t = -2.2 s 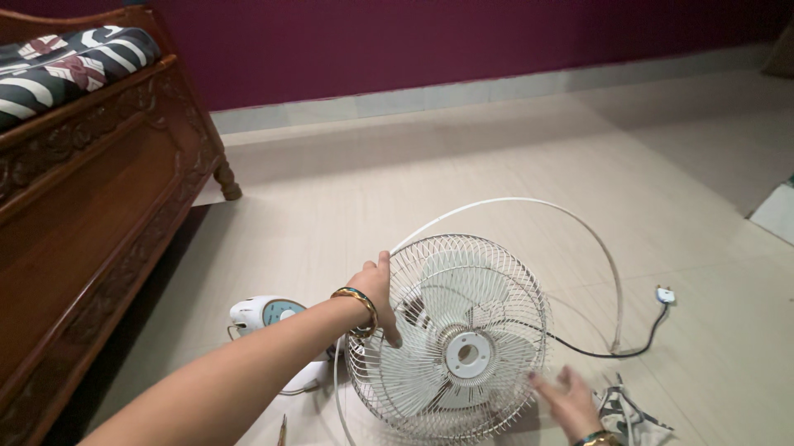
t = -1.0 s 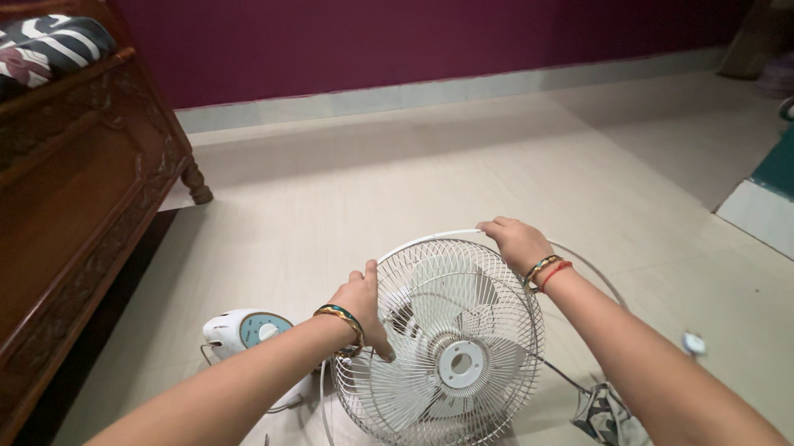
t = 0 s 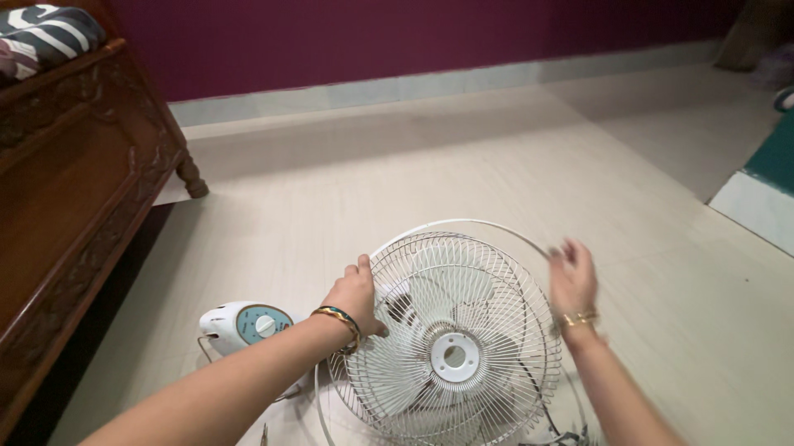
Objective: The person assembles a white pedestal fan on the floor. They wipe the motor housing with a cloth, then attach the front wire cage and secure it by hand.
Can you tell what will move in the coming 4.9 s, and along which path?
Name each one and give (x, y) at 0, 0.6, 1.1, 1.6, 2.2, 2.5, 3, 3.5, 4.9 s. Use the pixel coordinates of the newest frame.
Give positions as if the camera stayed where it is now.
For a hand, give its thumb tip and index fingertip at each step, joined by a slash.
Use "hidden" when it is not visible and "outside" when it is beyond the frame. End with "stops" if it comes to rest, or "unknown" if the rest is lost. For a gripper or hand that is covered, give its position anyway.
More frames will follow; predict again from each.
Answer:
white plastic rim strip: (422, 227) (415, 227) (413, 223) (416, 221) (418, 222) (417, 223) (394, 238) (391, 239) (420, 227)
left hand: (386, 337)/(359, 256) (383, 343)/(354, 251) (375, 343)/(353, 253) (372, 315)/(363, 259) (372, 311)/(368, 267) (370, 311)/(360, 266) (308, 373)/(316, 345) (296, 434)/(279, 413) (296, 396)/(300, 395)
right hand: (553, 251)/(566, 242) (512, 386)/(526, 376) (511, 382)/(525, 377) (511, 378)/(534, 374) (513, 367)/(520, 364) (514, 367)/(498, 369) stops

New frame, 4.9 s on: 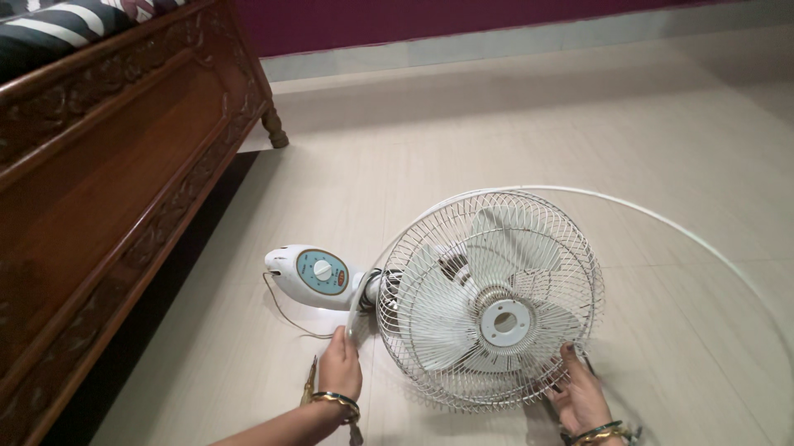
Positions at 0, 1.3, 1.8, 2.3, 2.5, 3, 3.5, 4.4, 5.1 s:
round wire front fan cage: (491, 304) (488, 301) (489, 300) (486, 300) (485, 302) (480, 297) (474, 300) (485, 296) (482, 300)
white plastic rim strip: (484, 191) (474, 179) (459, 178) (415, 208) (416, 195) (434, 204) (451, 187) stops
left hand: (348, 334)/(351, 335) (372, 338)/(373, 327) (384, 356)/(373, 318) (394, 366)/(392, 316) (392, 361)/(389, 320) (388, 363)/(377, 348) (438, 252)/(408, 189) (446, 275)/(426, 199) (450, 280)/(435, 192)

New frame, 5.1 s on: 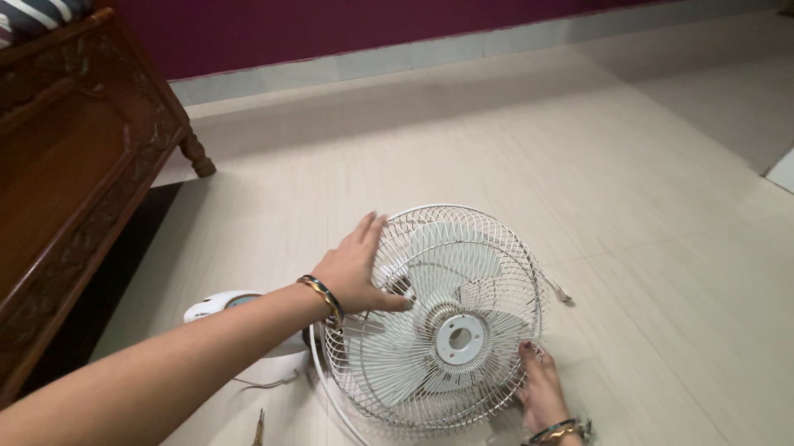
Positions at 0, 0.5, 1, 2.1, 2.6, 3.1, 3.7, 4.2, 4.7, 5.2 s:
white plastic rim strip: (395, 216) (395, 216) (395, 216) (386, 216) (328, 144) (306, 164) (314, 200) (348, 228) (344, 225) (339, 223)
left hand: (403, 310)/(377, 216) (416, 309)/(375, 218) (418, 309)/(375, 216) (419, 304)/(373, 216) (427, 306)/(381, 216) stops
right hand: (527, 346)/(522, 343) (524, 340)/(515, 338) (535, 334)/(521, 332) (541, 287)/(545, 278) (528, 179)/(522, 190) (536, 231)/(524, 225) (541, 255)/(536, 231) (535, 243)/(526, 227) (531, 243)/(515, 224) (521, 225)/(510, 222)

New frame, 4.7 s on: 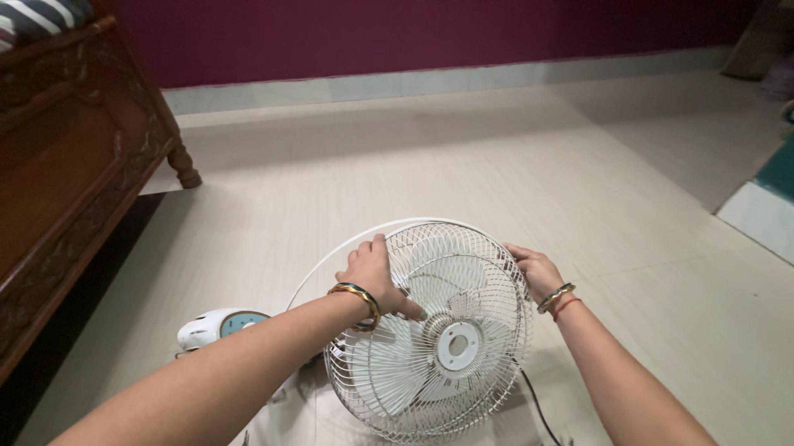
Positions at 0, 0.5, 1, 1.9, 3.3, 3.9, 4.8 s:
white plastic rim strip: (344, 244) (339, 241) (340, 240) (343, 245) (348, 243) (372, 237) (364, 247)
left hand: (420, 322)/(376, 236) (423, 320)/(365, 230) (425, 318)/(353, 224) (424, 319)/(357, 231) (418, 309)/(359, 232) (423, 308)/(366, 239) (365, 249)/(377, 243)
right hand: (513, 266)/(498, 247) (504, 248)/(493, 245) (504, 249)/(492, 246) (506, 246)/(500, 239) (527, 287)/(538, 278) (441, 360)/(457, 349) (424, 360)/(464, 360)

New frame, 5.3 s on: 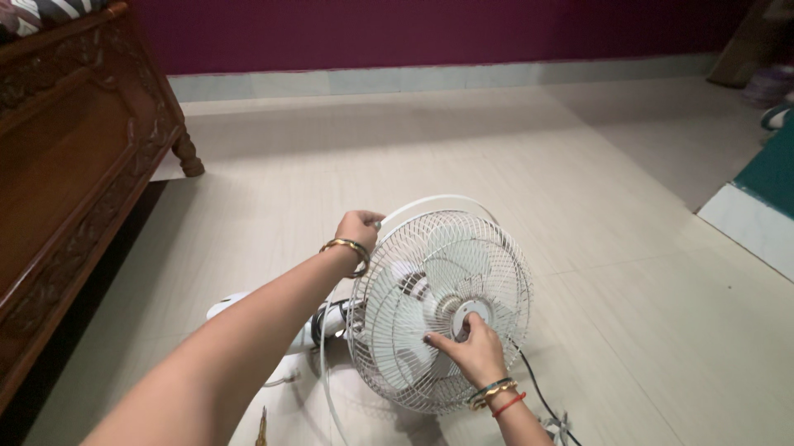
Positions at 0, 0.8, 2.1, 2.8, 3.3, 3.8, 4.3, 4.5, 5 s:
left hand: (378, 224)/(384, 220) (375, 225)/(382, 222) (381, 235)/(383, 236) (380, 236)/(381, 237) (423, 283)/(379, 231) (430, 293)/(386, 220) (429, 308)/(391, 218) (428, 308)/(393, 216) (426, 307)/(403, 220)

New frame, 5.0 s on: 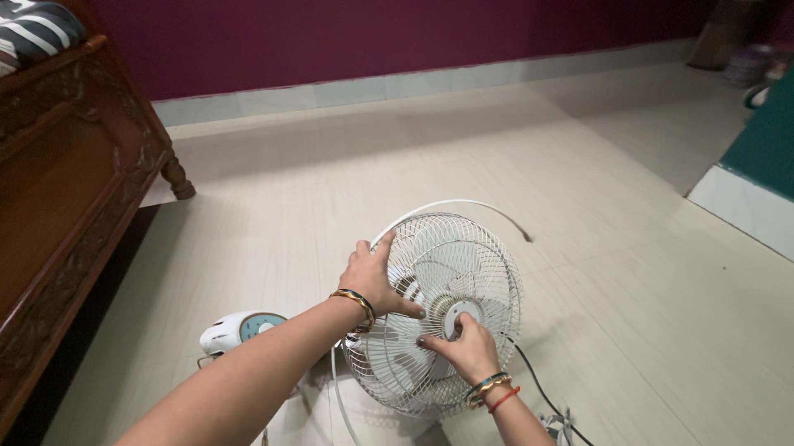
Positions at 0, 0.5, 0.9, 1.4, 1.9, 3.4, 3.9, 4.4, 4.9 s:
left hand: (418, 318)/(391, 231) (421, 315)/(389, 231) (421, 312)/(388, 229) (418, 313)/(388, 229) (418, 313)/(385, 229) (416, 313)/(381, 232) (418, 314)/(374, 227) stops
right hand: (422, 342)/(457, 338) (422, 340)/(458, 338) (423, 338)/(460, 335) (420, 340)/(455, 337) (421, 338)/(455, 333) (478, 215)/(464, 206) (483, 221)/(470, 215) (479, 235)/(475, 230) (503, 260)/(486, 242)

